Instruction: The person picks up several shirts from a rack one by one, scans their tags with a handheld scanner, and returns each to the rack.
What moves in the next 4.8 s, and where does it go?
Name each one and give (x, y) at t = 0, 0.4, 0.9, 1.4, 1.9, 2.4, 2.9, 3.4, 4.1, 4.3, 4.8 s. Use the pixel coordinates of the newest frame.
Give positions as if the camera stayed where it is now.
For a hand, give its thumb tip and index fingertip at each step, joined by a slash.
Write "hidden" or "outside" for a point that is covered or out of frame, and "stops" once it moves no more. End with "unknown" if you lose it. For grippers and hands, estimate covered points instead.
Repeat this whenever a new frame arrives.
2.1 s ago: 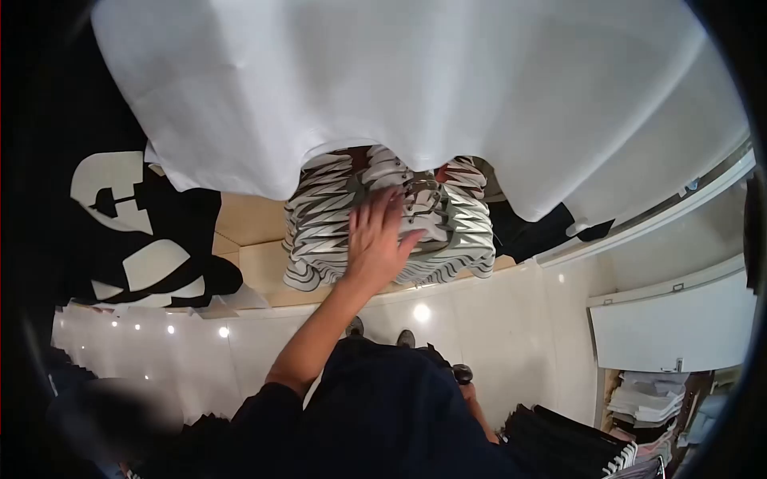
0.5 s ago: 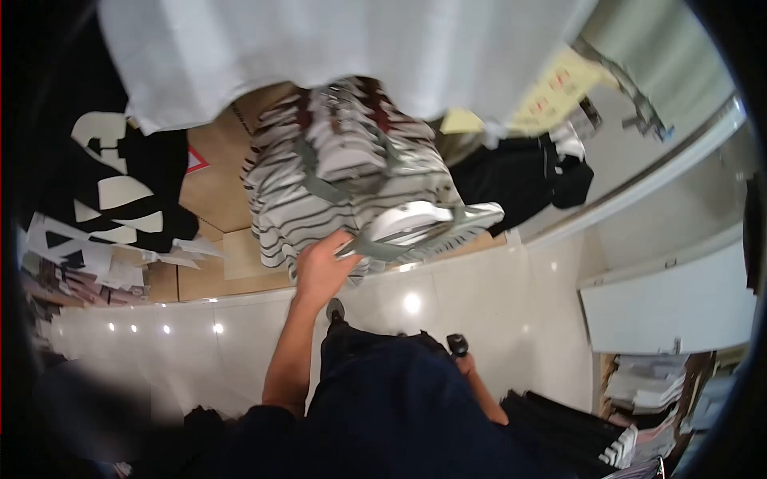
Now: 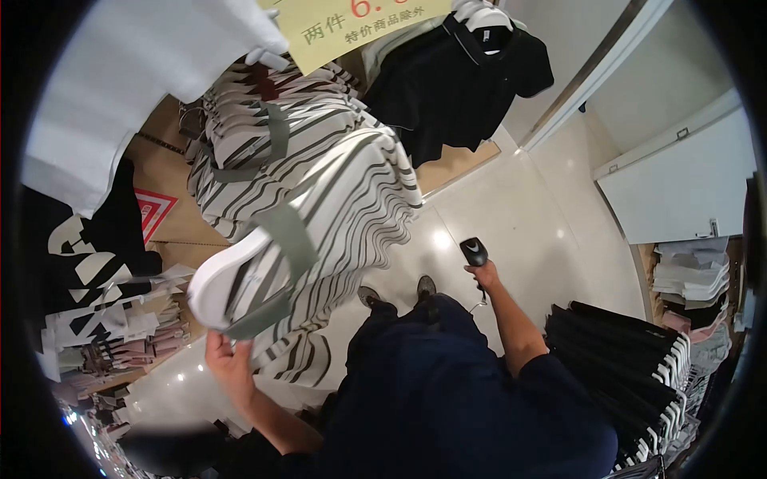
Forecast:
black handheld barcode scanner: (473, 253) (424, 222) (411, 209) (391, 217) (284, 245) (362, 326) (388, 310) (399, 275) (365, 227) (380, 213) (367, 223)
green-striped white polo shirt on hanger: (318, 245) (287, 253) (260, 263) (313, 244) (284, 213) (276, 246) (305, 250) (344, 320) (312, 255) (301, 235) (273, 181)
left hand: (245, 335)/(228, 313) (190, 412)/(173, 398) (166, 398)/(150, 380) (278, 297)/(270, 285) (307, 306)/(301, 294) (304, 302)/(299, 294) (313, 313)/(311, 308) (331, 345)/(314, 347) (283, 274)/(271, 258) (257, 249)/(248, 231) (225, 197)/(220, 186)
right hand: (465, 269)/(472, 268) (415, 245)/(419, 230) (413, 230)/(413, 224) (389, 246)/(383, 234) (293, 276)/(292, 260) (370, 353)/(360, 318) (395, 337)/(387, 311) (403, 301)/(400, 278) (363, 242)/(364, 219) (361, 226)/(372, 207) (347, 235)/(357, 232)

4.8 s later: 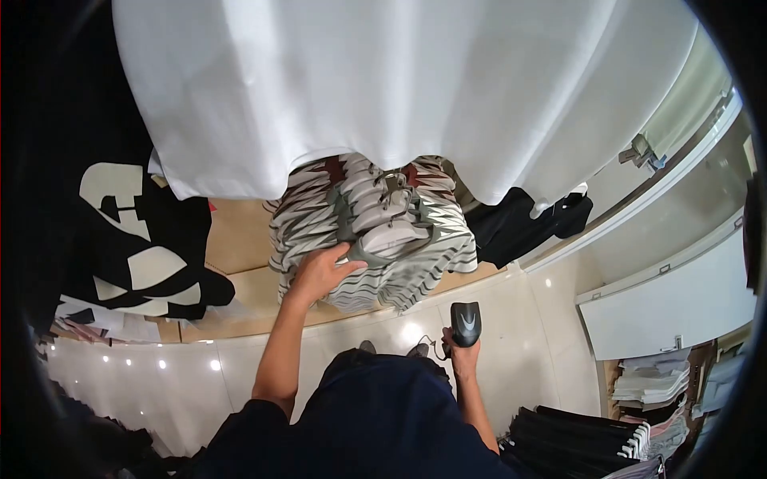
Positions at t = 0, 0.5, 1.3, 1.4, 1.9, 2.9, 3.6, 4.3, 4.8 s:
black handheld barcode scanner: (465, 323) (453, 320) (452, 328) (453, 330) (460, 371) (504, 337) (487, 323) (454, 397) (395, 426)
green-striped white polo shirt on hanger: (395, 263) (393, 261) (383, 274) stops
green-striped white polo shirt on hanger: (378, 218) (378, 218) (300, 319) (298, 342) (323, 413) (425, 406) (409, 457) (447, 387) (331, 393)
left hand: (363, 265)/(346, 247) (340, 245)/(335, 231) (307, 300)/(303, 286) (304, 322)/(298, 308) (314, 432)/(307, 436) outside outside (430, 440)/(421, 429) (353, 420)/(349, 411)
right hand: (445, 329)/(452, 328) (435, 329)/(440, 329) (436, 341)/(441, 342) (438, 343)/(443, 343) (456, 388)/(459, 380) (494, 343)/(490, 341) (474, 341)/(474, 329) (447, 425)/(441, 411) (392, 451)/(391, 435)

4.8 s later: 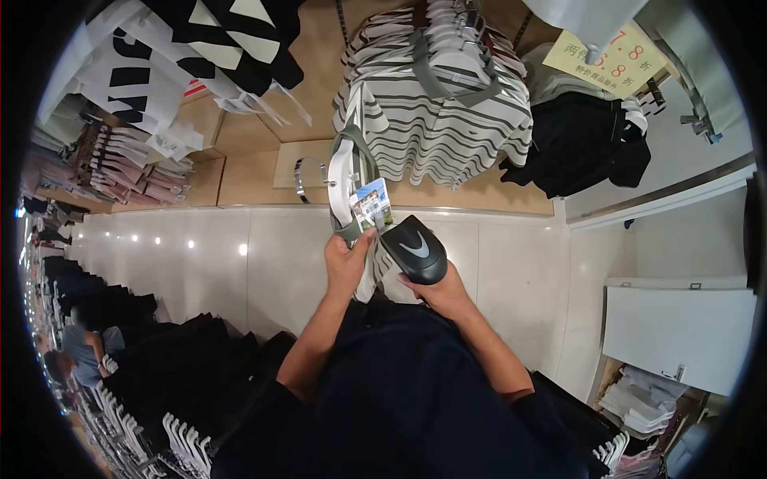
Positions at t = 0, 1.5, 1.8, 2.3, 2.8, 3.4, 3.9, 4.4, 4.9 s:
black handheld barcode scanner: (413, 250) (398, 129) (412, 136) (397, 128) (389, 116) (396, 125) (399, 146) (418, 205) (465, 233)
green-striped white polo shirt on hanger: (443, 126) (481, 128) (488, 127) (487, 131) (482, 130) (457, 133) stops
green-striped white polo shirt on hanger: (360, 186) (322, 189) (386, 107) (437, 62) (436, 64) (440, 54) (440, 54) (440, 54) hidden
green-striped white polo shirt on hanger: hidden (427, 20) (427, 20) (427, 20) (427, 20) (432, 15) (402, 52) (325, 181) (337, 234)
left hand: (371, 231)/(369, 223) (306, 190)/(294, 194) (387, 102)/(374, 101) (437, 59)/(423, 56) (420, 65)/(413, 61) (420, 60)/(426, 49) (392, 87)/(396, 79) (322, 204)/(311, 200) (287, 270)/(277, 261)
right hand: (399, 282)/(405, 264) (424, 138)/(414, 117) (439, 145)/(423, 123) (423, 142)/(412, 116) (410, 132)/(401, 103) (400, 137)/(403, 117) (404, 160)/(406, 144) (429, 221)/(424, 199) (450, 251)/(454, 248)

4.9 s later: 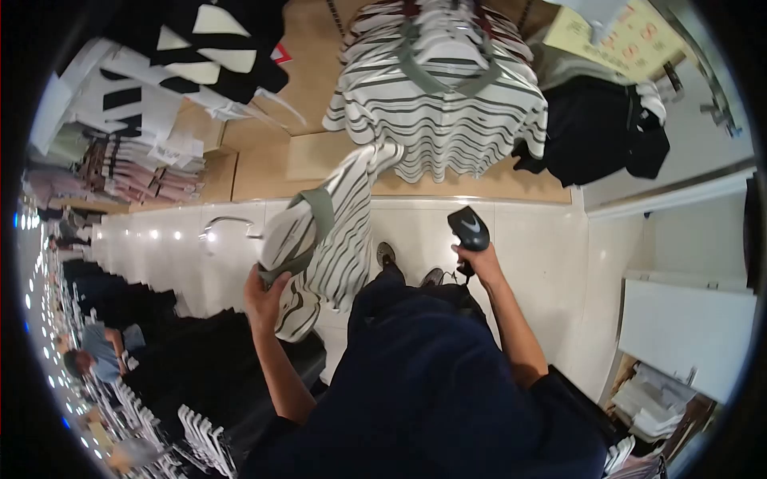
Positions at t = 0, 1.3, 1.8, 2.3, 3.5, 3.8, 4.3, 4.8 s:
black handheld barcode scanner: (469, 230) (480, 234) (430, 248) (542, 219) (446, 297) (446, 288) (451, 252) (415, 152)
green-striped white polo shirt on hanger: (326, 239) (398, 166) (316, 128) (431, 171) (418, 176) (419, 171) (371, 218) (303, 215)
left hand: (283, 274)/(273, 265) (176, 234)/(173, 211) (171, 240)/(166, 215) (197, 233)/(195, 214) (390, 215)/(384, 204) (391, 218)/(374, 202) (333, 249)/(312, 244) (291, 211)/(277, 207)
right hand: (452, 249)/(457, 246) (478, 246)/(464, 246) (423, 275)/(417, 268) (521, 220)/(526, 219) (454, 314)/(456, 294) (453, 310)/(460, 291) (445, 278)/(447, 254) (425, 176)/(427, 147)

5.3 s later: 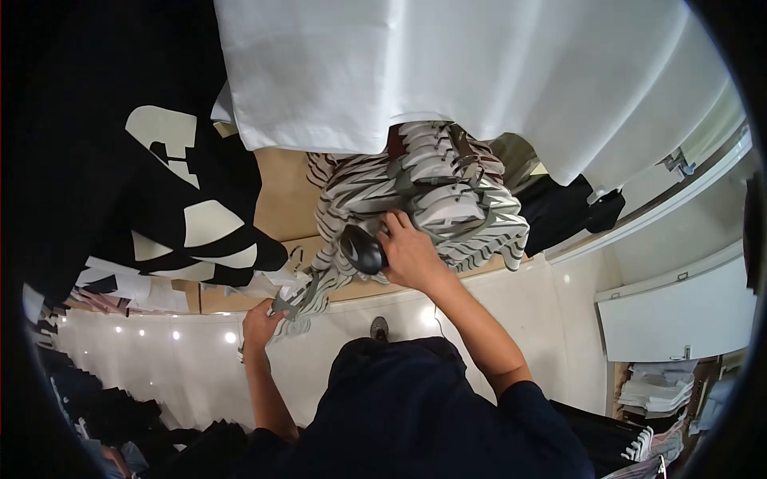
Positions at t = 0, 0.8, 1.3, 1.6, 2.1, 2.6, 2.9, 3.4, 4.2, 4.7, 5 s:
black handheld barcode scanner: (362, 250) (392, 289) (404, 303) (404, 301) (407, 299) (408, 299) (407, 299) (409, 298) (409, 299) (417, 290) (517, 230)
green-striped white polo shirt on hanger: (461, 242) (484, 233) (489, 227) (489, 227) (490, 227) (491, 231) (486, 230) (483, 233) (483, 232) (436, 248) (436, 248)
green-striped white polo shirt on hanger: (441, 198) (458, 209) (451, 221) (455, 220) (459, 214) (460, 214) (459, 211) (460, 211) (460, 210) (435, 202) (435, 202)
green-striped white polo shirt on hanger: (302, 299) (357, 297) (384, 246) (416, 219) (426, 198) (424, 197) (428, 192) (423, 203) (422, 201) (429, 184) (429, 184)
left hand: (288, 313)/(277, 304) (336, 305)/(326, 297) (396, 249)/(381, 240) (425, 226)/(412, 216) (429, 210)/(416, 197) (431, 209)/(414, 197) (434, 206)/(418, 193) (435, 204)/(414, 186) (421, 211)/(402, 197) (409, 205)/(396, 191) (403, 204)/(397, 192)
right hand: (389, 265)/(385, 237) (422, 295)/(405, 271) (433, 306)/(412, 284) (432, 306)/(414, 284) (436, 302)/(416, 281) (439, 302)/(417, 279) (439, 304)/(416, 281) (440, 303)/(420, 279) (439, 305)/(417, 280) (428, 306)/(419, 272) (486, 239)/(503, 219)

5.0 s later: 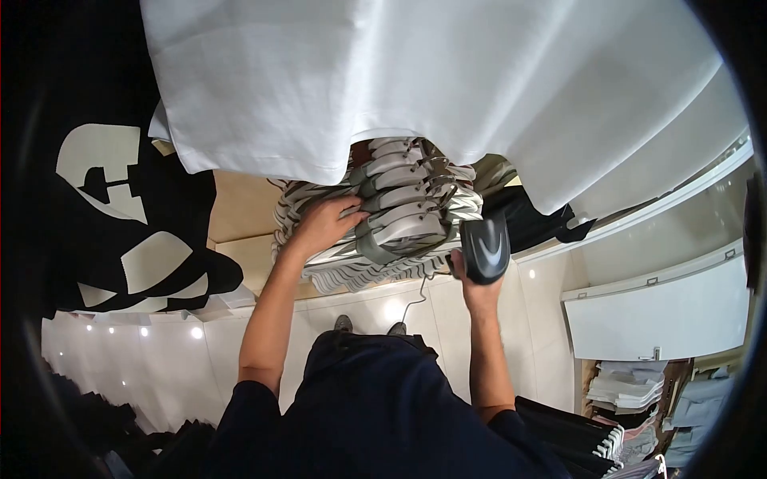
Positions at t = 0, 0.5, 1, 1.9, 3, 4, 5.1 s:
black handheld barcode scanner: (484, 249) (464, 229) (483, 260) (458, 327) (407, 394) (306, 420) (344, 416)
green-striped white polo shirt on hanger: (388, 181) (388, 181) (388, 181) (389, 176) (293, 448) (228, 408) (242, 431)
left hand: (363, 217)/(357, 202) (362, 226)/(365, 217) (356, 213)/(358, 192) (362, 182)/(373, 166) (285, 441)/(284, 443) (223, 420)/(218, 422) (230, 433)/(225, 419)
right hand: (450, 258)/(469, 236) (433, 240)/(448, 226) (455, 261)/(468, 245) (434, 331)/(442, 328) (401, 413)/(404, 408) (306, 438)/(314, 426) (342, 433)/(350, 424)

